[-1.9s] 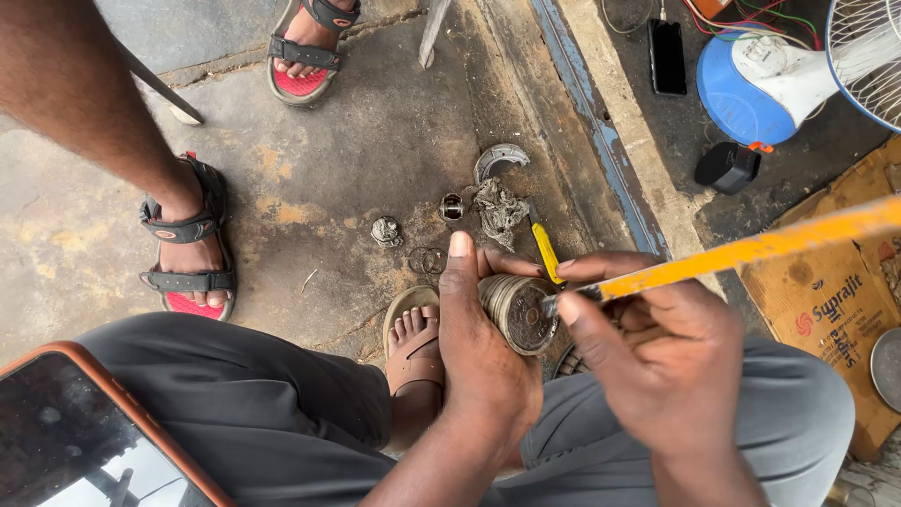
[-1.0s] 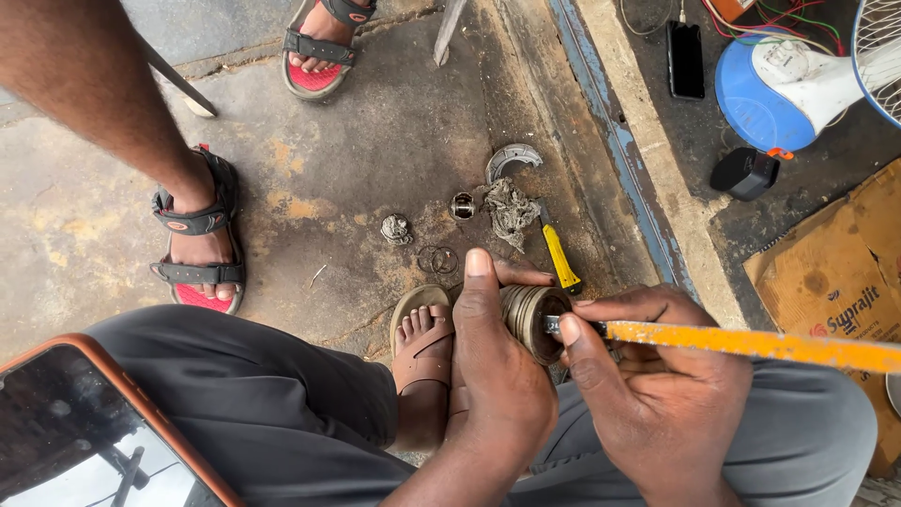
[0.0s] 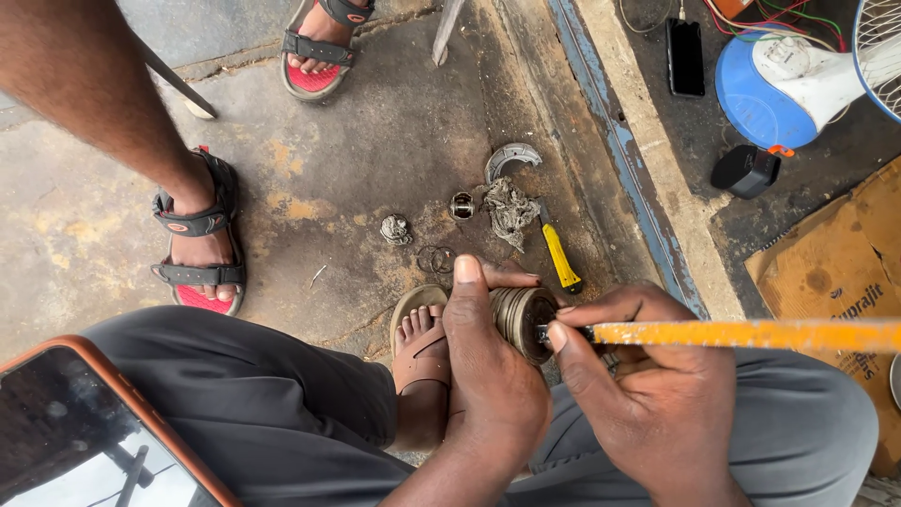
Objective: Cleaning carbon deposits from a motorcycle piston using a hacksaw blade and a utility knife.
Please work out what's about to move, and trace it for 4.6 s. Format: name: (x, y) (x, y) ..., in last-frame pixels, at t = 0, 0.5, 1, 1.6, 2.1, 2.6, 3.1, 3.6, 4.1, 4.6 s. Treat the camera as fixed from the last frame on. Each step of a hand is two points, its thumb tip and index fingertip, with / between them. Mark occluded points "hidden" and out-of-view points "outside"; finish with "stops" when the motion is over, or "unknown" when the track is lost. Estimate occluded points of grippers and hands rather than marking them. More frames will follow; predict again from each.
metal piston with carbon-coated crown: (525, 321) (495, 289) (510, 300) (481, 284) (476, 286) (527, 336) (542, 332) (540, 325) stops
orange hacksaw blade: hidden (771, 151) (467, 197) (433, 193) (439, 332) (703, 115) hidden hidden hidden hidden
large crumpled grey rag: (510, 211) (510, 211) (496, 184) (495, 266) (537, 279) (494, 241) stops
left hand: (454, 274)/(524, 288) (410, 248)/(478, 251) (437, 228)/(507, 262) (425, 248)/(478, 230) (405, 244)/(458, 257) (441, 244)/(539, 301) (458, 246)/(548, 293) (471, 253)/(537, 281) stops
right hand: (559, 333)/(568, 323) (613, 190)/(612, 183) (491, 221)/(498, 216) (530, 300)/(522, 286) (560, 338)/(561, 329) (709, 199)/(688, 189) (668, 265)/(671, 242) (587, 289)/(610, 271) (575, 303)/(591, 280) (561, 316)/(575, 287)

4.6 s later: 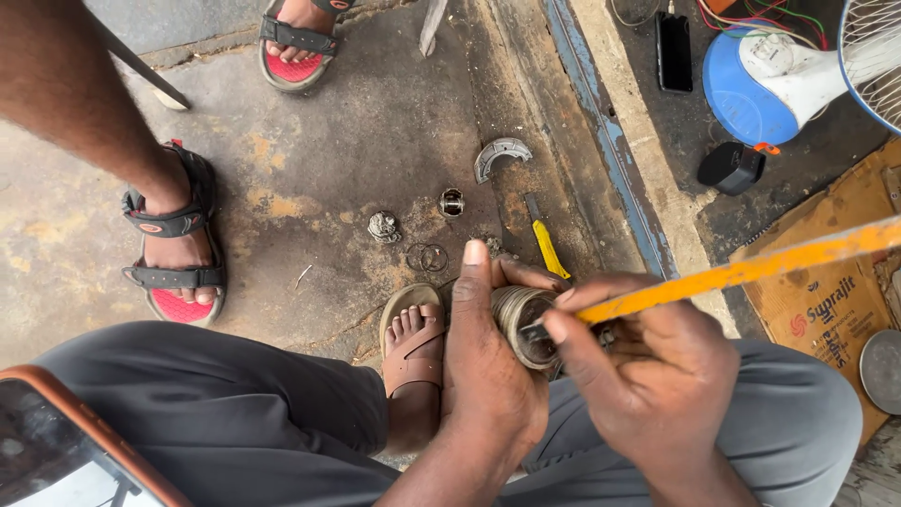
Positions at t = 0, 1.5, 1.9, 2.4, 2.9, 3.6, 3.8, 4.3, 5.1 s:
metal piston with carbon-coated crown: (528, 325) (502, 310) (533, 336) (537, 338) (524, 333) (522, 336) (509, 332) (525, 338) (525, 340)
orange hacksaw blade: hidden (488, 234) (468, 249) stops
yellow utility knife: (545, 245) (545, 245) (529, 197) (525, 208) (755, 223) (695, 259) (677, 246) (679, 248) (687, 255)
left hand: (463, 257)/(527, 285) (423, 254)/(490, 270) (470, 265)/(545, 303) (473, 273)/(542, 301) (460, 281)/(520, 295) (456, 281)/(518, 296) (440, 279)/(506, 292) (462, 286)/(525, 299) (462, 287)/(519, 301)
right hand: (556, 322)/(570, 293) (504, 253)/(508, 260) (524, 225)/(534, 213) (518, 202)/(521, 214) (757, 143)/(713, 110) (632, 291)/(622, 277) (602, 303)/(615, 271) (574, 317)/(588, 280) (580, 317)/(585, 286)

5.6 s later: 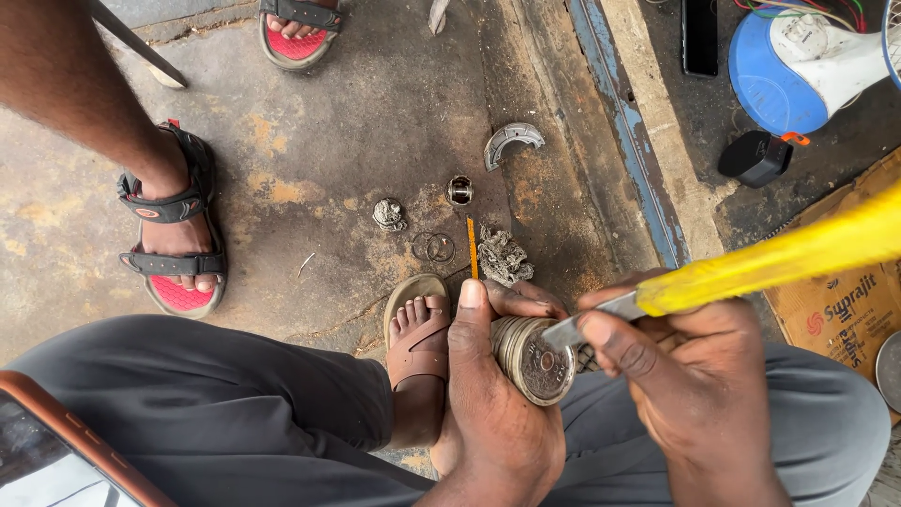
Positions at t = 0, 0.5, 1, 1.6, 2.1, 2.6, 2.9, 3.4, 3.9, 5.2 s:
yellow utility knife: (746, 269) (748, 272) (751, 272) (746, 290) (748, 290) (748, 281) (743, 285) (742, 305) (743, 291) (757, 275)
left hand: (465, 297)/(526, 314) (466, 301)/(531, 318) (468, 298)/(529, 312) (472, 297)/(533, 314) (472, 296)/(531, 312) (471, 294)/(527, 310) (464, 294)/(523, 310) (457, 295)/(519, 309) (465, 296)/(523, 312) (504, 296)/(542, 316)
right hand: (596, 331)/(596, 299) (598, 339)/(596, 305) (592, 346)/(591, 315) (579, 362)/(577, 332) (588, 356)/(581, 328) (580, 359)/(576, 329) (575, 356)/(571, 330) (577, 355)/(575, 326) (584, 353)/(581, 325) (609, 321)/(608, 297)

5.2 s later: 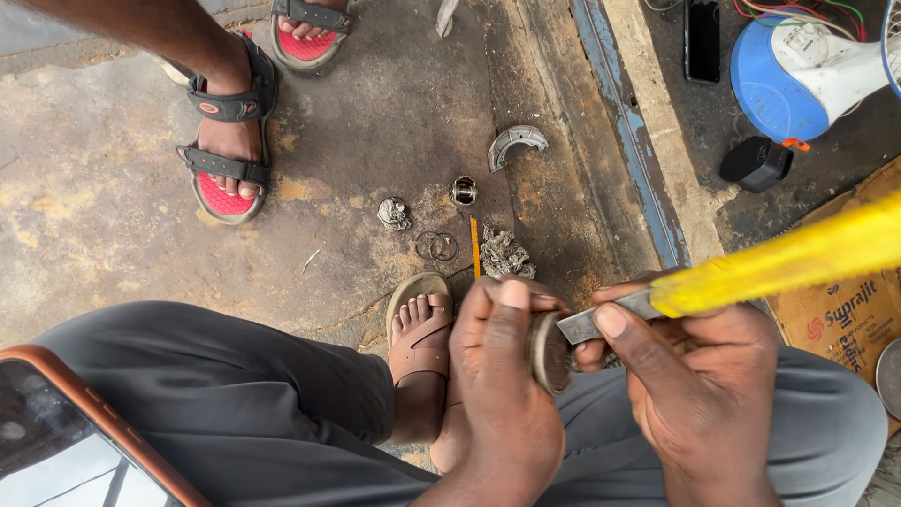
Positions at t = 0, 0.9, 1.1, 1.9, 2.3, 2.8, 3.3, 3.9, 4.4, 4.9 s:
metal piston with carbon-coated crown: (548, 352) (537, 348) (544, 353) (562, 337) (566, 343) (560, 350) (559, 345) stops
yellow utility knife: (753, 272) (747, 299) (755, 299) (766, 264) (764, 246) (744, 228) (745, 237) (751, 242) (749, 253) (749, 267)
left hand: (503, 292)/(541, 312) (463, 296)/(534, 308) (472, 298)/(544, 316) (520, 289)/(567, 296) (516, 293)/(567, 302) (510, 301)/(560, 307) (514, 297)/(560, 315) (514, 292)/(558, 307) stops
right hand: (607, 318)/(607, 294) (598, 321)/(600, 294) (609, 315)/(613, 289) (615, 306)/(633, 277) (602, 308)/(615, 278) (594, 309)/(600, 283) stops

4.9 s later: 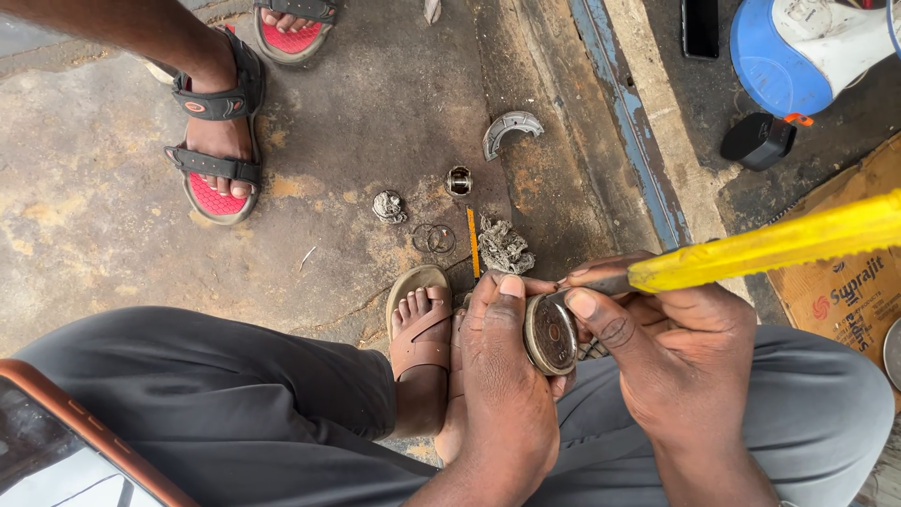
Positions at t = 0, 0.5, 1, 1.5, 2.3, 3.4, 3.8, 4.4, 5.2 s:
metal piston with carbon-coated crown: (550, 334) (554, 333) (559, 335) (560, 337) stops
yellow utility knife: (746, 252) (748, 251) (754, 247) (754, 238) (757, 228) (751, 213) (754, 205) (760, 197) (757, 214)
left hand: (503, 284)/(547, 295) (505, 282)/(553, 291) (514, 281)/(560, 295) (518, 283)/(564, 300) stops

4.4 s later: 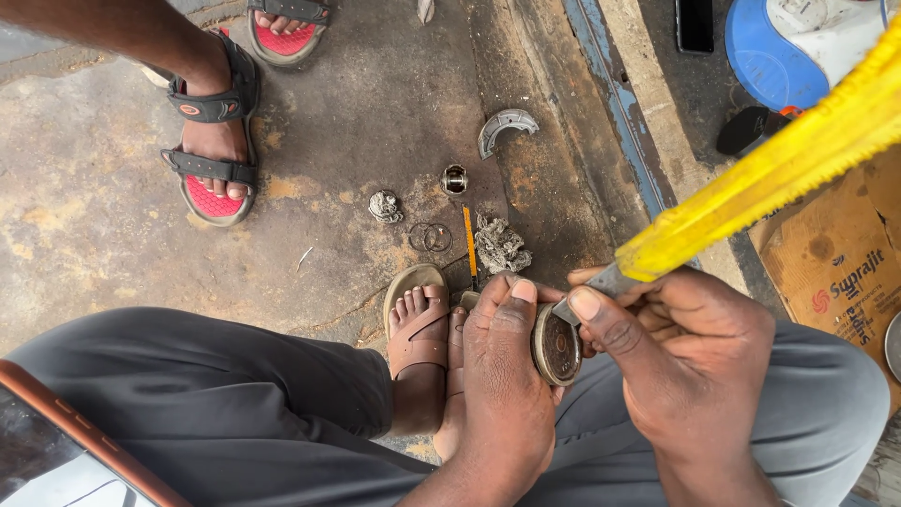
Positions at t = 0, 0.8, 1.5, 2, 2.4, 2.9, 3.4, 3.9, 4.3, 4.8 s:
metal piston with carbon-coated crown: (556, 344) (554, 342) (541, 345) (535, 343) (549, 354) (534, 340) (545, 347) (556, 365) (545, 354) (546, 352)
yellow utility knife: (743, 193) (740, 210) (736, 227) (741, 283) (747, 206) (733, 227) (726, 211) (756, 243) (752, 221) (750, 244)
left hand: (519, 286)/(556, 306) (513, 286)/(553, 304) (501, 285)/(547, 302) (499, 291)/(545, 305) (511, 293)/(558, 315) (503, 293)/(548, 306) (515, 294)/(558, 315) stops
right hand: (583, 301)/(586, 273) (581, 300)/(586, 273) (565, 319)/(569, 290) (569, 342)/(567, 312) (561, 347)/(560, 318) (557, 366)/(551, 342) (568, 360)/(559, 336) (564, 329)/(568, 301) (568, 336)/(570, 308) (565, 343)/(566, 315)

